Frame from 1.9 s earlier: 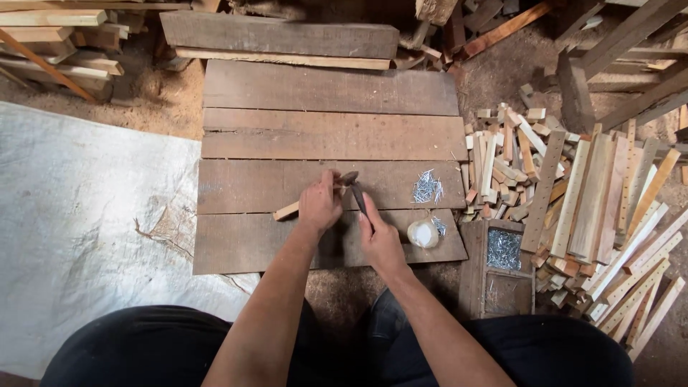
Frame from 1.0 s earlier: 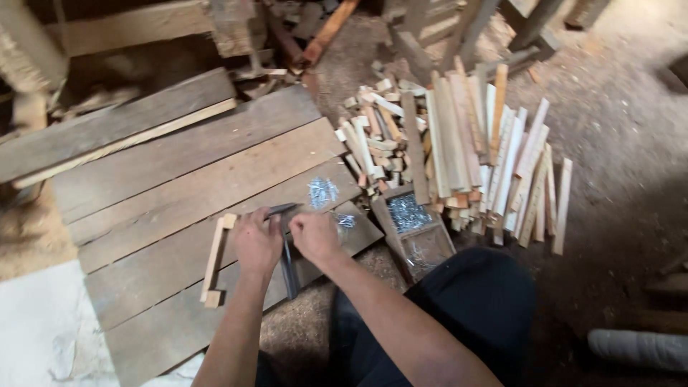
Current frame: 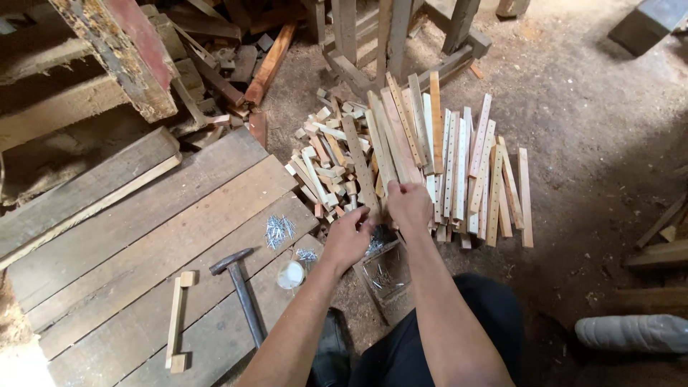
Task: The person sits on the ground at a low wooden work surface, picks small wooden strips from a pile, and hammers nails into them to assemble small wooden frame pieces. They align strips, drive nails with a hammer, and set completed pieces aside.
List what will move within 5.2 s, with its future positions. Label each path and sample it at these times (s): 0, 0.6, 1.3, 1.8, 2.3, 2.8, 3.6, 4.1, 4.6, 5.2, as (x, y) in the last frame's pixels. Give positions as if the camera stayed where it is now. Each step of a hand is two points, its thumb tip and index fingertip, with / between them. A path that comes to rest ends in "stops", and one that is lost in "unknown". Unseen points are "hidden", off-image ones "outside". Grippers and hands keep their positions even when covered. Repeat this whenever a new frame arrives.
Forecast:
wooden handle with two end blocks: (176, 321) (176, 321) (176, 321) (176, 321) (176, 321) (176, 321) (188, 305) (229, 289) (275, 294) (284, 290)
pinkish wooden strip with drilled holes: (400, 138) (400, 138) (403, 146) (361, 143) (255, 194) (217, 239) (151, 293) (180, 306) stops
cream wooden strip with drilled holes: (381, 152) (363, 155) (360, 164) stops
left hand: (373, 222)/(370, 210) (370, 213)/(367, 208) (409, 191)/(403, 187) (374, 183)/(370, 176) (254, 202)/(271, 192) (216, 242)/(221, 230) (149, 303)/(155, 294) (209, 262)/(218, 260) (260, 266)/(273, 261) (279, 274)/(279, 280)
right hand: (388, 189)/(389, 195) (383, 200)/(385, 206) (417, 191)/(417, 201) (385, 195)/(379, 216) (278, 276)/(288, 271) (237, 309)/(258, 313) (179, 318)/(190, 311) (224, 279)/(231, 280) (294, 284)/(308, 283) (298, 275)/(302, 273)

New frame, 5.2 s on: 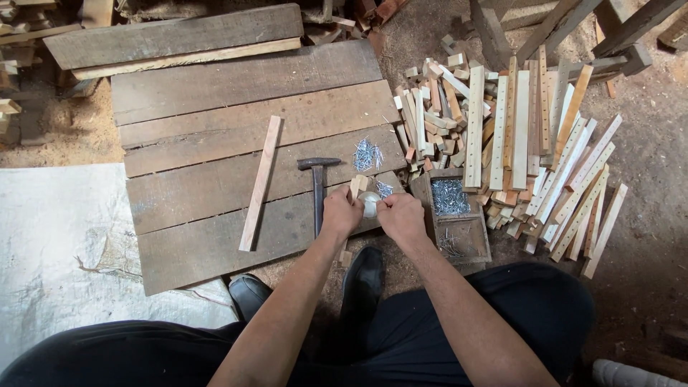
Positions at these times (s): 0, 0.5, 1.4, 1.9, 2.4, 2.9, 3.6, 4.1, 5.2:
wooden handle with two end blocks: (351, 213) (348, 206) (381, 164) (368, 174) (350, 185) (348, 188) (337, 170) (325, 167) (336, 173)
small cup of white glue: (369, 204) (366, 195) (401, 145) (395, 147) stops
thin glue applicator stick: hidden hidden hidden (402, 149) (396, 147) (379, 145) (352, 208) (338, 225) (403, 157)
left hand: (356, 196)/(353, 202) (355, 195)/(347, 202) (390, 145)/(385, 150) (375, 142)/(379, 156) (355, 147)/(367, 151) (353, 147)/(365, 155) (331, 132)/(350, 130) (316, 130)/(336, 125) (325, 147)/(326, 138)
right hand: (378, 204)/(378, 204) (373, 198)/(371, 199) (410, 147)/(409, 149) (406, 152)/(404, 154) (404, 154)/(401, 157) (395, 159)/(394, 156) (374, 220)/(370, 210) (360, 236)/(356, 226) (328, 189)/(336, 184)

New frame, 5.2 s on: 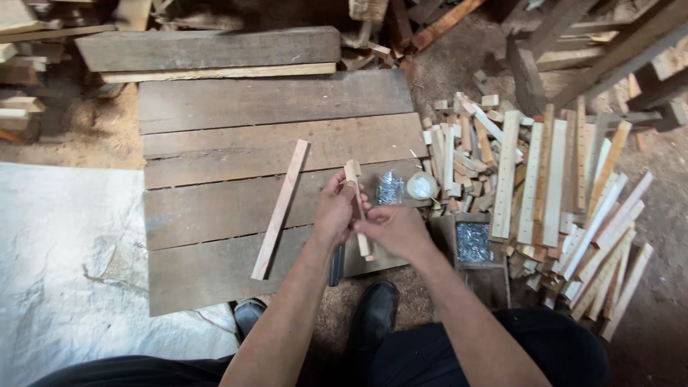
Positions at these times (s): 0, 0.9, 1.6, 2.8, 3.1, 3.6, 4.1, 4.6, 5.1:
wooden handle with two end blocks: (359, 211) (345, 208) (361, 210) (327, 169) (327, 169) (331, 168) (332, 167) (369, 196) (360, 198)
pinkish wooden strip with drilled holes: (279, 210) (317, 204) (348, 214) (316, 178) (316, 179) (315, 178) (319, 175) (359, 194) (351, 198)
left hand: (351, 182)/(352, 172) (320, 196)/(318, 180) (353, 199)/(351, 177) (324, 150)/(303, 154) (325, 154)/(304, 157) (325, 150)/(306, 156) (325, 150)/(308, 149) (341, 159)/(350, 144) (331, 157)/(336, 142)
right hand: (352, 232)/(359, 224) (347, 217)/(340, 228) (360, 222)/(365, 241) (376, 217)/(379, 203) (367, 224)/(373, 204) (368, 220)/(375, 203) (369, 223)/(379, 202) (378, 223)/(369, 223) (371, 227)/(365, 228)

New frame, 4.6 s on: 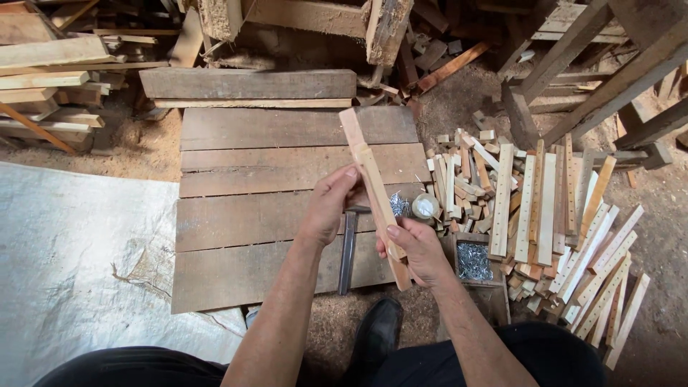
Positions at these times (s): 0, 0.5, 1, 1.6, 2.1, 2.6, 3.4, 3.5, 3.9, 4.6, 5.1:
wooden handle with two end blocks: (381, 203) (373, 205) (369, 204) (341, 180) (345, 182) (346, 192) (351, 203) (340, 208) (301, 240) hidden hidden
pinkish wooden strip with drilled holes: (373, 199) (366, 202) (366, 199) (336, 184) (342, 180) (341, 186) (334, 210) (323, 216) (302, 227) (302, 217) (295, 227)
left hand: (358, 170)/(366, 159) (349, 168)/(354, 157) (379, 191)/(369, 179) (344, 166)/(335, 170) (348, 167)/(341, 158) (354, 179)/(342, 168) (321, 184)/(338, 183) (317, 201)/(335, 190) (315, 223)/(307, 220) (309, 221)/(298, 212) (307, 199)/(309, 194)
right hand: (388, 227)/(380, 229) (381, 231)/(376, 233) (389, 226)/(379, 225) (377, 234)/(385, 208) (381, 231)/(390, 215) (386, 223)/(379, 213) (357, 218)/(345, 223) (347, 220)/(339, 236) (326, 231)/(326, 229) (313, 206)/(318, 208) (315, 207)/(318, 209)

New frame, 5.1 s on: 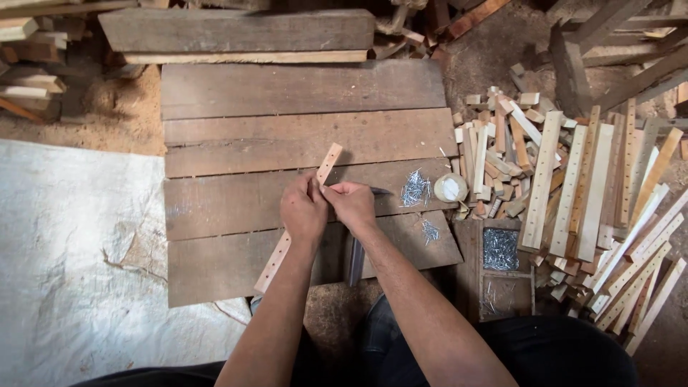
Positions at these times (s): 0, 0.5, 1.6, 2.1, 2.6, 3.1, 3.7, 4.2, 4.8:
dark metal hammer: (357, 253) (357, 253) (357, 253) (357, 253) (364, 228) (373, 222) (344, 204) stops
small steel nail: hidden hidden (388, 194) (341, 198) (316, 180) (319, 180) stops
left hand: (313, 182)/(315, 175) (376, 188)/(376, 179) (389, 193)/(389, 190) (343, 197)/(345, 198) (316, 178)/(318, 174) (315, 182)/(319, 177) (320, 185)/(322, 184) (320, 185)/(321, 182) (318, 191)/(319, 181)
right hand: (322, 190)/(325, 191) (411, 197)/(424, 190) (398, 185)/(396, 183) (342, 196)/(346, 182) (350, 222)/(369, 220) (361, 217)/(361, 226) (351, 218)/(347, 220) stops

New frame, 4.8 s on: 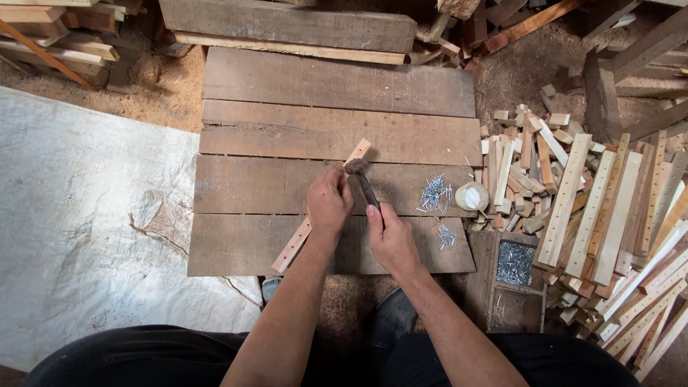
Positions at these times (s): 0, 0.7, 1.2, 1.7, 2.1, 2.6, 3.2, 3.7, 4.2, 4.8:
dark metal hammer: (368, 191) (367, 191) (373, 197) (367, 186) (372, 190) (395, 218) (406, 226) stops
pinkish wooden strip with drilled holes: (321, 205) (322, 207) (321, 205) (321, 207) (323, 209) (325, 198) (310, 183) (309, 207) stops
left hand: (343, 182)/(345, 173) (344, 180)/(341, 164) (343, 181)/(340, 164) (343, 182)/(337, 162) (343, 182)/(338, 161) (330, 169)/(320, 168) (331, 204)/(347, 199) (339, 188)/(334, 187) (342, 189)/(335, 186) (342, 191)/(337, 180)
right hand: (372, 209)/(370, 217) (370, 205)/(371, 215) (375, 209)/(377, 218) (368, 201)/(373, 216) (375, 198)/(373, 214) (379, 214)/(387, 208) (362, 192)/(359, 185) (427, 197)/(434, 194) stops

